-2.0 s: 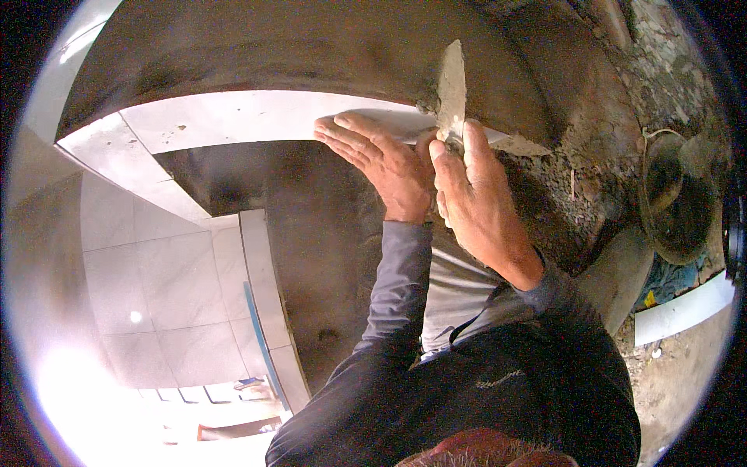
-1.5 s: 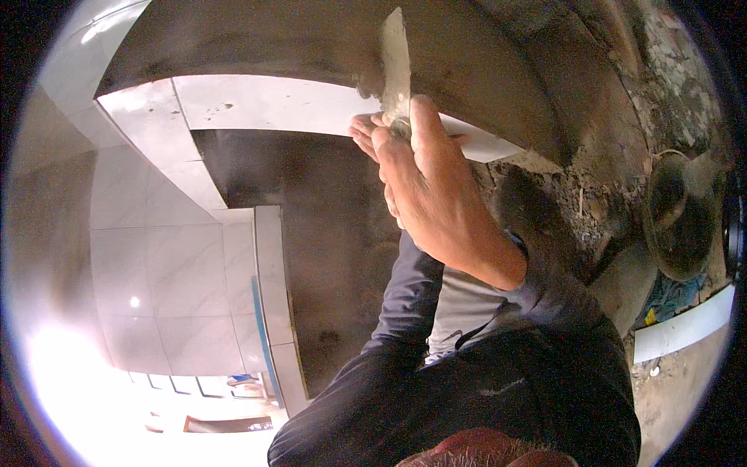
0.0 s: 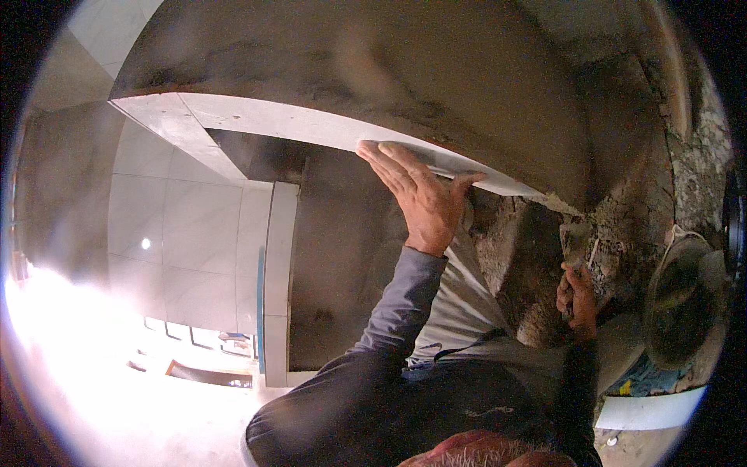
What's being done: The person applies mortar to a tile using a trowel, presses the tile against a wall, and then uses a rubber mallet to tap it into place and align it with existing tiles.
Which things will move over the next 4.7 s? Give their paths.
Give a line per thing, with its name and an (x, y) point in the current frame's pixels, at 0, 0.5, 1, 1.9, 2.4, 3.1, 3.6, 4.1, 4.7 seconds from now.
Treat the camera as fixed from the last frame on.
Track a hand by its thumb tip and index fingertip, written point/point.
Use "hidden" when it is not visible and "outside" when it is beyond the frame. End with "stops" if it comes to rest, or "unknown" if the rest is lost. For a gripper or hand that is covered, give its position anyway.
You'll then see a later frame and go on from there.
small metal putty knife: (572, 257) (566, 273) (532, 279) (448, 197) (516, 253) (575, 312) (576, 307) (586, 284) (556, 274)
rubber mallet with wooden handle: hidden hidden hidden hidden hidden (610, 296) (610, 296) (610, 296) (595, 308)
left hand: (484, 174)/(384, 139) (484, 177)/(377, 142) (455, 186)/(414, 148) (444, 273)/(450, 270) (464, 241)/(478, 238) (446, 269)/(460, 263) (474, 285)/(476, 280) (435, 203)/(396, 184) (416, 136)/(283, 106)
right hand: (572, 267)/(566, 263) (566, 283)/(558, 279) (536, 286)/(540, 286) (461, 208)/(469, 192) (534, 264)/(538, 254) (569, 316)/(574, 313) (569, 307)/(576, 299) (578, 282)/(593, 274) (603, 273)/(610, 272)

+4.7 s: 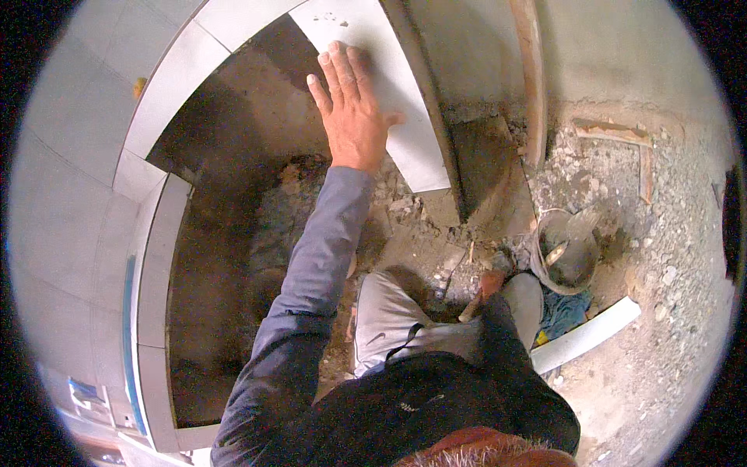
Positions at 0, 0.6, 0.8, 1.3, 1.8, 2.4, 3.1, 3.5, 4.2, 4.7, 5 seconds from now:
rubber mallet with wooden handle: (480, 298) (539, 89) (547, 63) (513, 110) (383, 154) (396, 229) (414, 221) (428, 192) (578, 390) (589, 382) (581, 378)
left hand: (401, 116)/(353, 49) (404, 114)/(356, 47) (402, 112)/(355, 47) (402, 112)/(357, 47) (393, 104)/(358, 45) (391, 99)/(358, 48) (398, 124)/(383, 89) (395, 116)/(386, 83) (382, 255)/(376, 238) (381, 300)/(379, 286) (383, 303)/(380, 290)
right hand: (478, 271)/(483, 271) (585, 99)/(570, 88) (586, 74)/(569, 62) (557, 124)/(557, 98) (408, 134)/(403, 114) (413, 193)/(412, 191) (397, 199)/(394, 192) (397, 176)/(394, 166) (556, 375)/(561, 376) (594, 352)/(598, 358) (583, 333)/(589, 342)

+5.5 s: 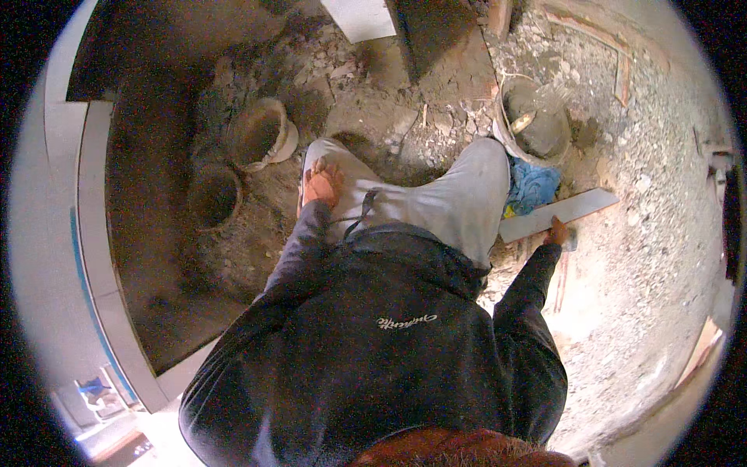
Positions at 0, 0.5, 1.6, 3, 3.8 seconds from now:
long white tile strip: (558, 215) (601, 216) (316, 90) (355, 172) (372, 166)
left hand: (341, 177)/(335, 164) (351, 152)/(349, 139) (255, 102)/(256, 95) (362, 273)/(365, 244) (366, 268)/(370, 240)
right hand: (545, 230)/(551, 226) (583, 209)/(586, 202) (414, 100)/(407, 104) (377, 48)/(370, 53) (382, 47)/(376, 52)

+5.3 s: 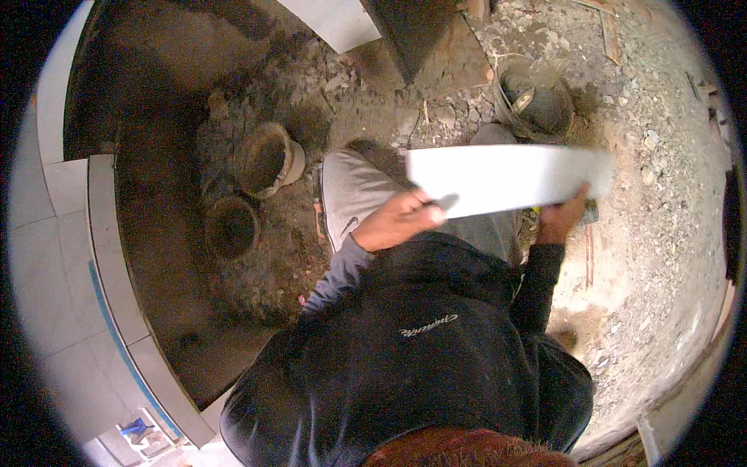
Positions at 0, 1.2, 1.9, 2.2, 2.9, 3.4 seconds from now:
long white tile strip: (510, 177) (597, 227) stops
mortar trowel with pale wooden handle: (531, 90) (531, 90) (532, 104) (542, 68) (419, 45) outside
left hand: (434, 212)/(444, 194) (372, 202)/(359, 184) (379, 194)/(363, 183) (374, 194)/(359, 184) (365, 200)/(354, 189) (368, 197)/(357, 182)
right hand: (575, 178)/(570, 169) (605, 153)/(603, 148) (525, 119)/(532, 106) (539, 72)/(545, 64) (414, 57)/(426, 54) outside/(409, 1)

